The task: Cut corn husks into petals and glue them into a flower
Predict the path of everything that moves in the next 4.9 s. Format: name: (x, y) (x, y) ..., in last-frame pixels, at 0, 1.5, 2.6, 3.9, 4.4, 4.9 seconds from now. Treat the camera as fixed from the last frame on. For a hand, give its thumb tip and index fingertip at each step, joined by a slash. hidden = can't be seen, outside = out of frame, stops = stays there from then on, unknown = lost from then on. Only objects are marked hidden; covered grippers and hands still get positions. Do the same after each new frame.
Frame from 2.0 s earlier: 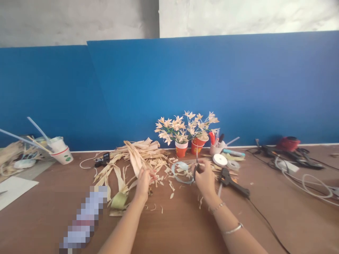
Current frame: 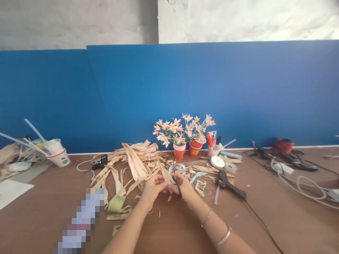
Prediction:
black-handled scissors: (176, 181) (178, 181) (175, 188) (178, 181) (178, 180) (172, 186)
narrow corn husk strip: (166, 177) (158, 172) (157, 172) (164, 178) (158, 174) (158, 174)
left hand: (170, 183)/(167, 181) (162, 175)/(161, 178) (161, 176)/(161, 177) (170, 182)/(169, 185) (161, 174)/(161, 177) (160, 174)/(161, 177)
right hand: (166, 188)/(170, 179) (170, 181)/(169, 179) (170, 194)/(171, 198) (168, 182)/(172, 176) (170, 179)/(170, 178) (165, 190)/(165, 193)

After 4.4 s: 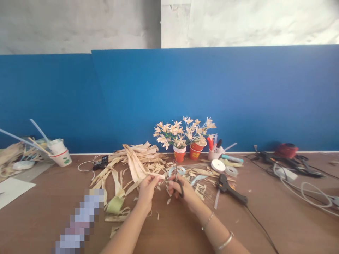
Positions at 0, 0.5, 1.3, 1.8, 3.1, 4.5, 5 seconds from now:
black-handled scissors: (178, 183) (171, 189) (171, 189) (171, 190) (172, 195) stops
narrow corn husk strip: (157, 176) (157, 176) (156, 176) (156, 177) (157, 184) (159, 181) (159, 180)
left hand: (161, 176)/(160, 180) (160, 176)/(160, 179) (160, 176)/(160, 179) (160, 177)/(159, 180) (159, 181)/(157, 188) (160, 182)/(160, 184) (160, 182)/(160, 185)
right hand: (169, 182)/(170, 181) (164, 192)/(164, 196) (165, 191)/(168, 197) (165, 194)/(166, 199) (168, 202)/(169, 205) (169, 199)/(170, 203) (169, 198)/(170, 202)

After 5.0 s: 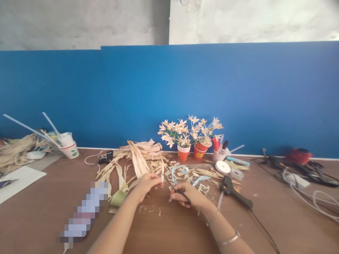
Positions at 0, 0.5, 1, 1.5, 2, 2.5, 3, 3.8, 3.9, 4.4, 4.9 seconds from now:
left hand: (163, 179)/(163, 183) (163, 175)/(162, 180) (163, 177)/(162, 181) (163, 176)/(163, 181) (160, 171)/(159, 174) stops

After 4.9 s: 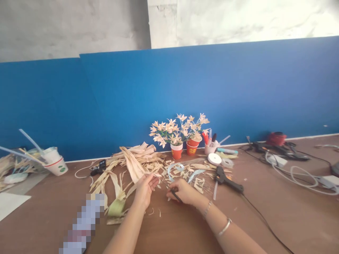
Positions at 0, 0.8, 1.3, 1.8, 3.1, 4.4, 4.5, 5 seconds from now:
black-handled scissors: (174, 192) (173, 193) (175, 181) (176, 182) hidden hidden hidden hidden
left hand: (154, 173)/(153, 175) (152, 173)/(151, 175) (145, 181)/(143, 177) (157, 187)/(162, 186) (163, 187)/(166, 185) (162, 182)/(164, 185) (163, 183)/(165, 185) (156, 182)/(159, 184)
right hand: (169, 195)/(170, 199) (168, 200)/(168, 194) (173, 186)/(173, 176) (177, 188)/(177, 177) (170, 184)/(169, 189) (174, 181)/(171, 179) (172, 182)/(169, 180) (172, 183)/(170, 186)

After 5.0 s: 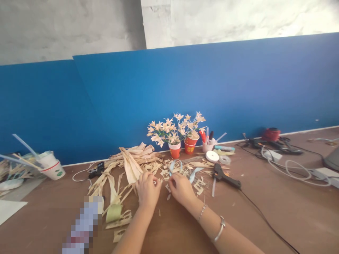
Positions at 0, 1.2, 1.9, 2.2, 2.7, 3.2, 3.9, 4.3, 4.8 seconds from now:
left hand: (155, 181)/(157, 183) (158, 182)/(161, 183) (164, 186)/(166, 189) (163, 185)/(165, 188) (162, 184)/(164, 187) (160, 184)/(161, 184) (162, 182)/(166, 184) (163, 184)/(166, 185) (163, 185)/(166, 187)
right hand: (171, 182)/(169, 185) (171, 193)/(169, 197) (170, 185)/(169, 188) (171, 182)/(169, 185) (171, 182)/(169, 184) (169, 189)/(164, 190) (169, 182)/(167, 183) (169, 182)/(167, 184) (172, 182)/(170, 184)

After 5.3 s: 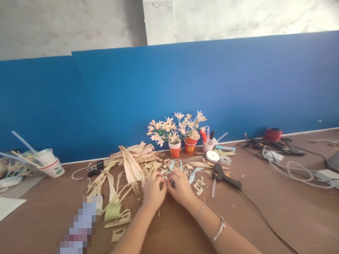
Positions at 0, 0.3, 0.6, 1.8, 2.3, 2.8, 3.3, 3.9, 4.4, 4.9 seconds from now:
small corn husk petal: hidden hidden hidden hidden hidden hidden (162, 188) (162, 188) (163, 180) (165, 180)
left hand: (164, 183)/(166, 185) (159, 183)/(160, 188) (155, 180)/(156, 178) (162, 182)/(164, 184) (162, 182)/(163, 186) (155, 180)/(156, 183) (154, 182)/(157, 182) (155, 182)/(158, 184) (159, 181)/(161, 182) (161, 183)/(165, 178)
right hand: (170, 182)/(168, 184) (177, 177)/(174, 179) (176, 178)/(173, 180) (169, 181)/(167, 183) (172, 181)/(169, 179) (171, 180)/(169, 182) (169, 185)/(163, 186) (169, 184)/(164, 185) (167, 182)/(164, 180) (168, 182)/(167, 184)

